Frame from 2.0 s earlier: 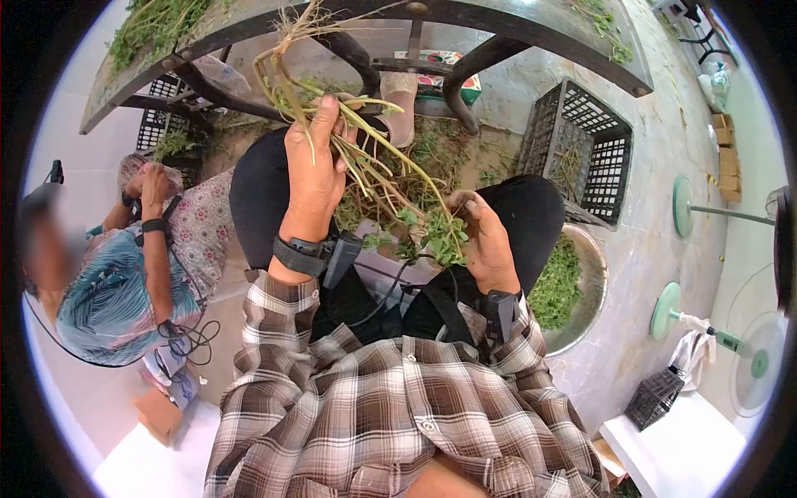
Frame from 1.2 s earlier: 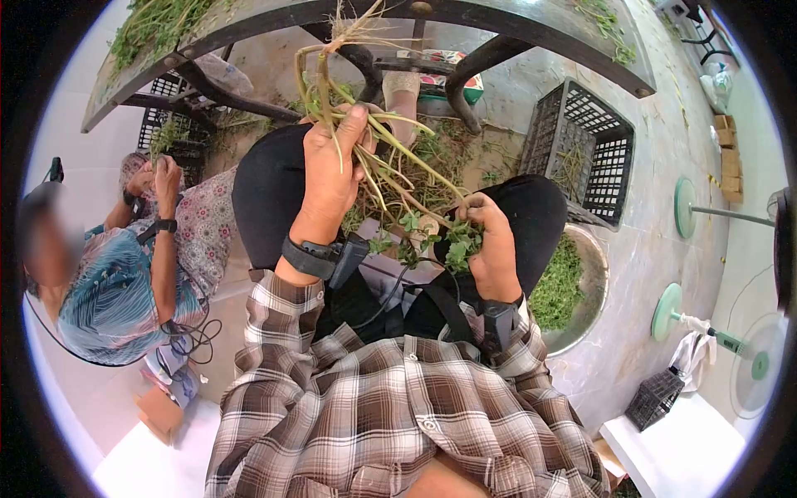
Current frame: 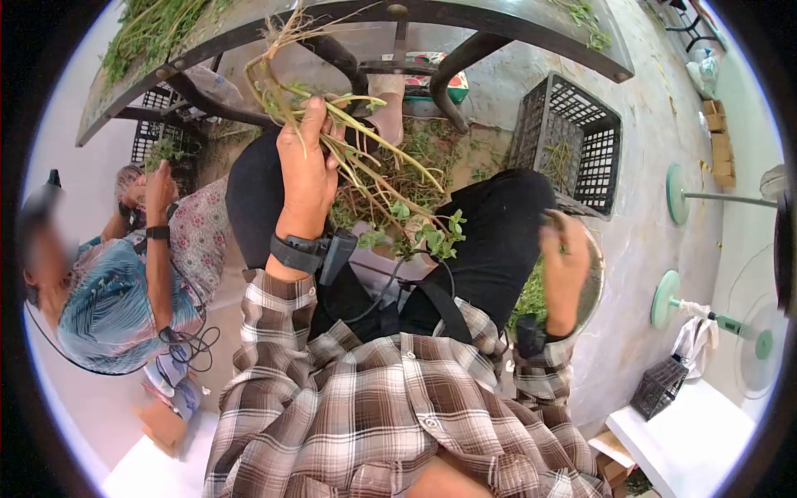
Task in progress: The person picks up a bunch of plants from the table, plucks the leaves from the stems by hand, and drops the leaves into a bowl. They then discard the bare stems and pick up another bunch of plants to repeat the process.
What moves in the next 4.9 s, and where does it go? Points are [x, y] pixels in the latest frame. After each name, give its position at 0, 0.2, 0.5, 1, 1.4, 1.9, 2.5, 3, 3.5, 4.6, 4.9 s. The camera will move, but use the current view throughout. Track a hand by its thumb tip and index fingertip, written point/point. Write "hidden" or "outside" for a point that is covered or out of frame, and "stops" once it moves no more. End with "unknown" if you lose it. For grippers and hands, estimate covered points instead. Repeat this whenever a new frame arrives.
right hand: [544, 236]/[551, 218] [452, 239]/[463, 205] [431, 236]/[437, 211] [451, 226]/[445, 218] [471, 212]/[457, 204] [404, 216]/[402, 213] [463, 208]/[448, 205] [450, 253]/[436, 255] [490, 228]/[475, 232] [455, 211]/[448, 212] [394, 239]/[392, 244]

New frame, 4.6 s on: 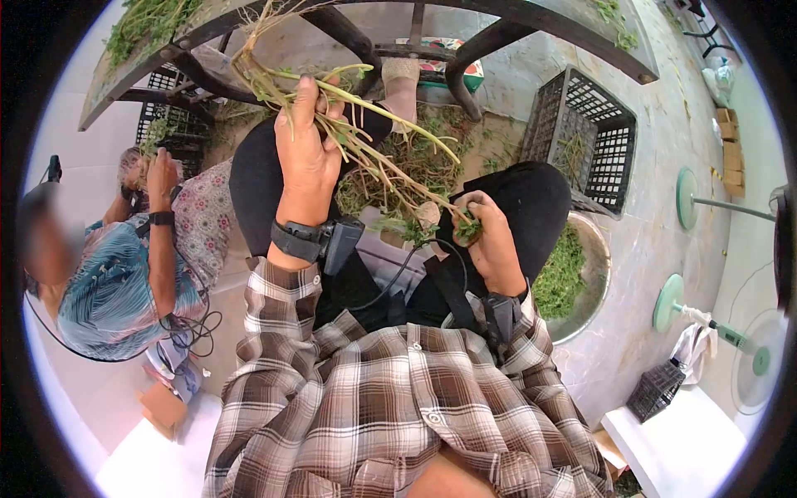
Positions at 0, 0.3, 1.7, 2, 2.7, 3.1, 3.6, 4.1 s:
left hand: [304, 79]/[323, 87] [306, 79]/[333, 84] [311, 77]/[326, 85] [314, 78]/[340, 79] [311, 77]/[329, 87] [309, 80]/[328, 88] [316, 81]/[343, 84] [292, 77]/[318, 76]
right hand: [470, 202]/[462, 204] [405, 229]/[403, 234] [613, 276]/[618, 267] [465, 257]/[448, 246] [402, 212]/[395, 207] [416, 227]/[409, 231] [420, 243]/[417, 244] [436, 238]/[422, 237]

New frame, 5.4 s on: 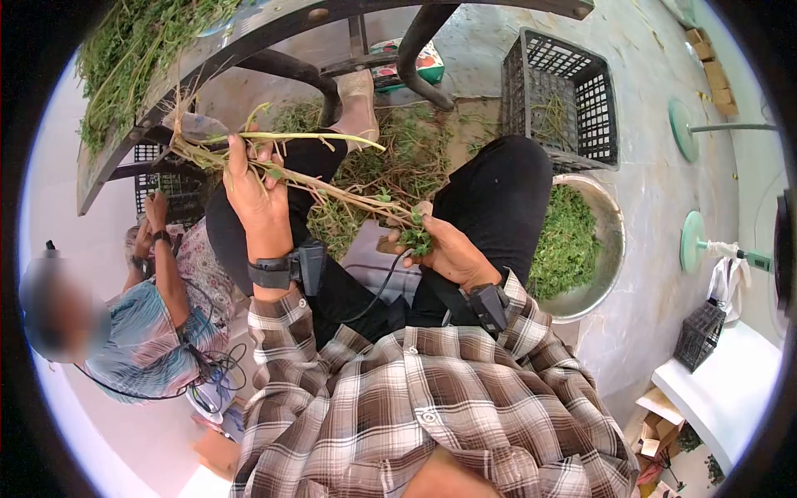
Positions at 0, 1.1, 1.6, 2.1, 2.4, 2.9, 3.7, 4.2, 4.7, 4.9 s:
bunch of green plant stems: [286, 172] [277, 170] [281, 168] [285, 167] [271, 165] [301, 154] [336, 138] [355, 135] [368, 142] [366, 148]
left hand: [229, 136]/[255, 126] [228, 136]/[253, 127] [234, 133]/[259, 125] [245, 129]/[271, 125] [230, 133]/[257, 126] [285, 119]/[307, 125] [343, 123]/[355, 128] [367, 147]/[375, 128] [378, 156]/[385, 142] [385, 162]/[388, 157]
right hand: [426, 213]/[398, 223] [421, 235]/[410, 231] [426, 207]/[407, 214] [435, 220]/[432, 220] [534, 216]/[530, 217] [559, 186]/[561, 169] [345, 177]/[366, 167] [397, 157]/[390, 146] [401, 165]/[400, 165] [401, 165]/[399, 162]

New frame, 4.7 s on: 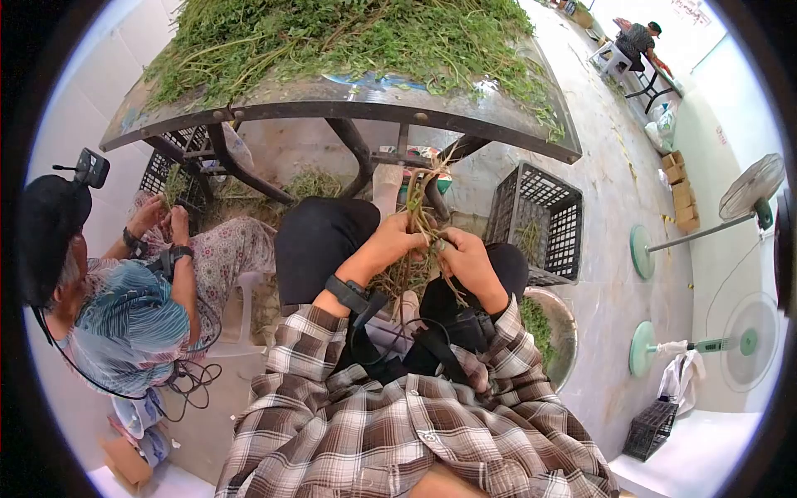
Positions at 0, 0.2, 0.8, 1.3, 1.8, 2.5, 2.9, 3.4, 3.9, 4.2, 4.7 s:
bunch of green plant stems: [422, 224] [421, 227] [422, 228] [424, 224] [417, 216] [412, 217] [414, 219] [400, 216] [403, 220] stops
left hand: [429, 235]/[434, 228] [434, 241]/[433, 239] [437, 246]/[433, 247] [436, 245]/[441, 231] [428, 227]/[428, 220] [420, 222]/[417, 220] [414, 231]/[419, 210] [411, 204]/[411, 216] [412, 202]/[416, 210] [413, 203]/[416, 212] [417, 206]/[418, 217]
right hand: [442, 247]/[438, 247] [444, 246]/[440, 244] [446, 244]/[443, 238] [446, 242]/[443, 234] [460, 243]/[456, 236] [439, 239]/[433, 241] [422, 236]/[422, 230] [505, 247]/[498, 246] [455, 265]/[450, 260] [409, 260]/[415, 259] [410, 261]/[414, 262]

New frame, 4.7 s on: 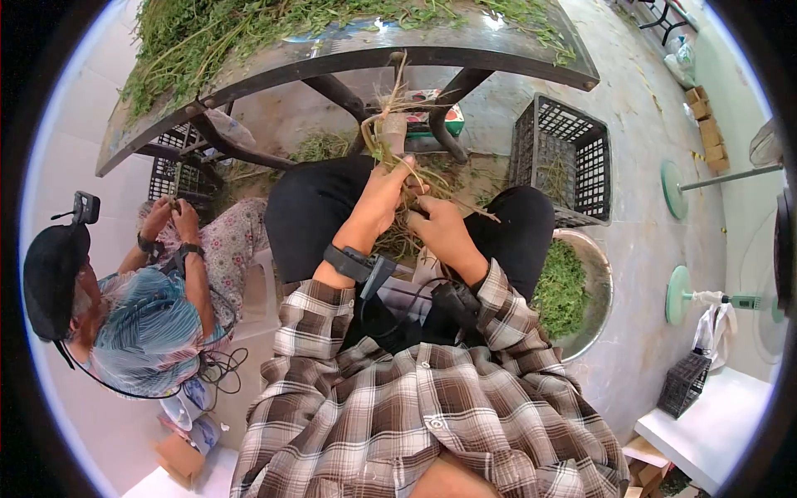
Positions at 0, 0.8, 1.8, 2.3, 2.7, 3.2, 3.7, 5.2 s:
bunch of green plant stems: [401, 172] [415, 180] [411, 174] [418, 177] [440, 206] [421, 189] [416, 175] [436, 177]
bare green stem piece: hidden hidden hidden hidden [526, 149] [601, 149] hidden hidden
left hand: [410, 155]/[415, 167] [416, 162]/[418, 176] [427, 165]/[428, 177] [434, 181]/[433, 186] [449, 190]/[447, 202] [425, 167]/[434, 176] [411, 157]/[428, 160] [444, 181]/[453, 178]
right hand: [412, 218]/[418, 217] [518, 176]/[511, 186] [441, 194]/[437, 205] [463, 182]/[459, 196] [555, 151]/[554, 162] [612, 166]/[610, 175] [505, 191]/[491, 190] [472, 151]/[461, 152]

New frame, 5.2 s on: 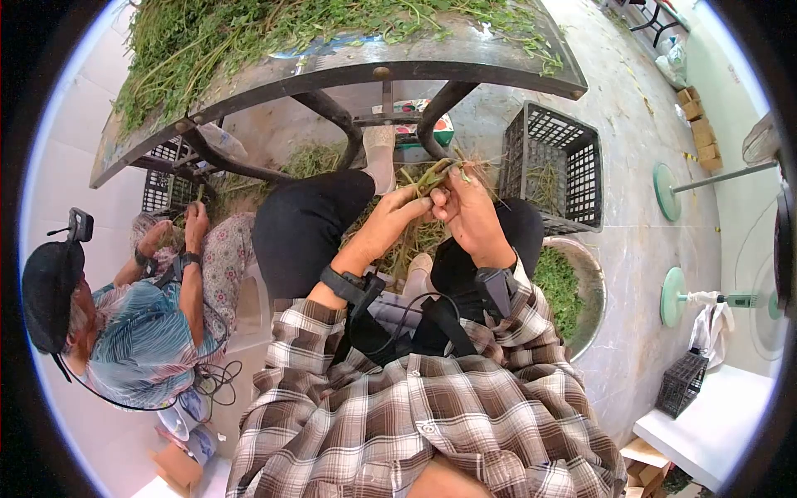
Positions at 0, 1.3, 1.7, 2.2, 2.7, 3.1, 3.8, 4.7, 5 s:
bunch of green plant stems: [421, 193] [398, 200] [386, 212] [391, 213] [387, 223] [389, 229] [387, 225] stops
left hand: [429, 198]/[438, 194] [411, 180]/[418, 195] [365, 153]/[383, 159] [360, 153]/[379, 157] [359, 156]/[375, 162] [368, 157]/[384, 165] [365, 159]/[383, 171] [352, 153]/[366, 166] [357, 152]/[368, 170]
right hand: [457, 167]/[446, 167] [453, 196]/[448, 204] [443, 221]/[443, 218] [410, 226]/[394, 232] [399, 259]/[382, 247] [394, 250]/[388, 252] [400, 229]/[389, 222] [409, 245]/[397, 238] [414, 234]/[399, 230]

